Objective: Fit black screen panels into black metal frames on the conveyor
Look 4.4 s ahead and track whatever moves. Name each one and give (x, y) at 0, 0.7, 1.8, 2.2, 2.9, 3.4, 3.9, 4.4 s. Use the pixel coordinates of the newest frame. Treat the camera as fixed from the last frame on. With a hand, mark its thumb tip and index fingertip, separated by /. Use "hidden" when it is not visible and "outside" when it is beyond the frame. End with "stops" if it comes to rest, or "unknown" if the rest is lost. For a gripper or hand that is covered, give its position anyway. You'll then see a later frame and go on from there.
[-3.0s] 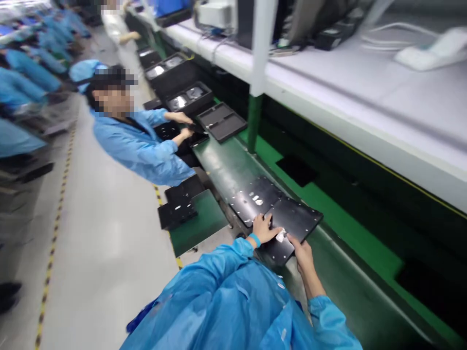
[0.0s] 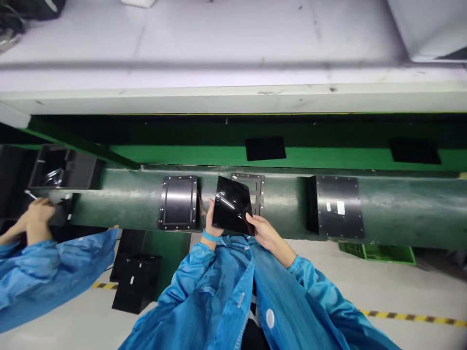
glossy black screen panel: (232, 205) (268, 225) (253, 202) (248, 200) (249, 202) (249, 199) (250, 208) (251, 202)
right hand: (245, 214)/(244, 219) (271, 222)/(275, 216) (261, 198)/(262, 194) (254, 194)/(255, 191) (259, 220)/(265, 218) (260, 222)/(265, 221) (262, 187)/(264, 179) (262, 186)/(262, 182)

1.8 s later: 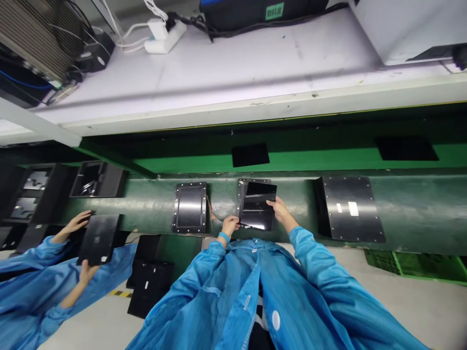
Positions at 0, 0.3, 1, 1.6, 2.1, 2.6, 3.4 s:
left hand: (241, 218)/(239, 220) (241, 221)/(238, 219) (242, 224)/(238, 221) (244, 226)/(238, 225) (244, 191)/(241, 185) (246, 190)/(243, 187) (209, 222)/(196, 213)
right hand: (265, 201)/(267, 198) (259, 198)/(260, 195) (266, 225)/(273, 223) (268, 227)/(273, 226) (267, 192)/(269, 184) (267, 190)/(268, 187) (259, 211)/(258, 213)

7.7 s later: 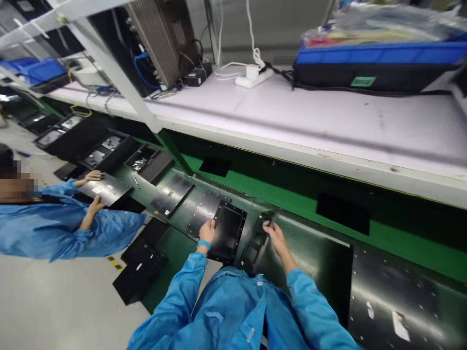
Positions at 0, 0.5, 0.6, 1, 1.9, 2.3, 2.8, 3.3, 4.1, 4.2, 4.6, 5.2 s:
glossy black screen panel with wrinkled film: (215, 165) (215, 165) (215, 165) (213, 163) (273, 259) (278, 257) (271, 248) (265, 241) (271, 254) stops
black metal frame with cutouts: (258, 242) (268, 245) stops
black metal cover plate with labels: (228, 230) (215, 222) (212, 221) stops
left hand: (213, 222)/(215, 226) (195, 212)/(196, 211) (191, 220)/(192, 219) (180, 253)/(183, 262) (265, 270)/(274, 256) (268, 258)/(272, 257) unknown
right hand: (265, 226)/(264, 226) (260, 188)/(262, 189) (230, 175)/(234, 169) (211, 165)/(219, 155) (284, 261)/(279, 259) (307, 258)/(314, 253) unknown

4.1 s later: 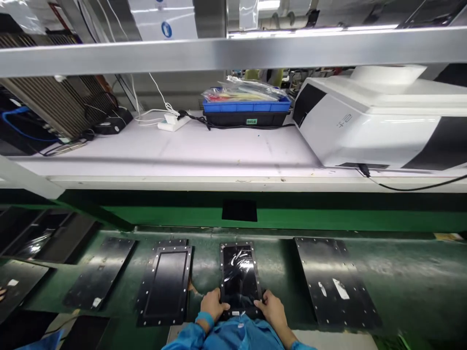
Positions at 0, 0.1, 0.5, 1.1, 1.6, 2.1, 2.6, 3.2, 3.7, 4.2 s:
glossy black screen panel with wrinkled film: (240, 278) (240, 278) (240, 278) (236, 277) (234, 268) (232, 272) (232, 272) (232, 272) (232, 272) hidden
black metal cover plate with labels: (167, 285) (167, 285) (167, 285) (167, 285) (167, 285) (171, 276) (165, 283) (165, 268) (204, 280) (232, 275)
left hand: (225, 310)/(220, 304) (225, 310)/(221, 303) (225, 311)/(222, 302) (223, 251)/(222, 244) (224, 250)/(221, 245) (187, 289)/(165, 282) (177, 301)/(174, 282) (176, 280)/(174, 272) (186, 284)/(190, 286) (217, 277)/(215, 270)
right hand: (257, 305)/(263, 304) (257, 305)/(263, 304) (257, 307)/(261, 305) (247, 250)/(247, 245) (245, 247)/(248, 246) (247, 267)/(248, 267) (206, 290)/(207, 291) (191, 293)/(196, 287) (220, 262)/(221, 262) unknown

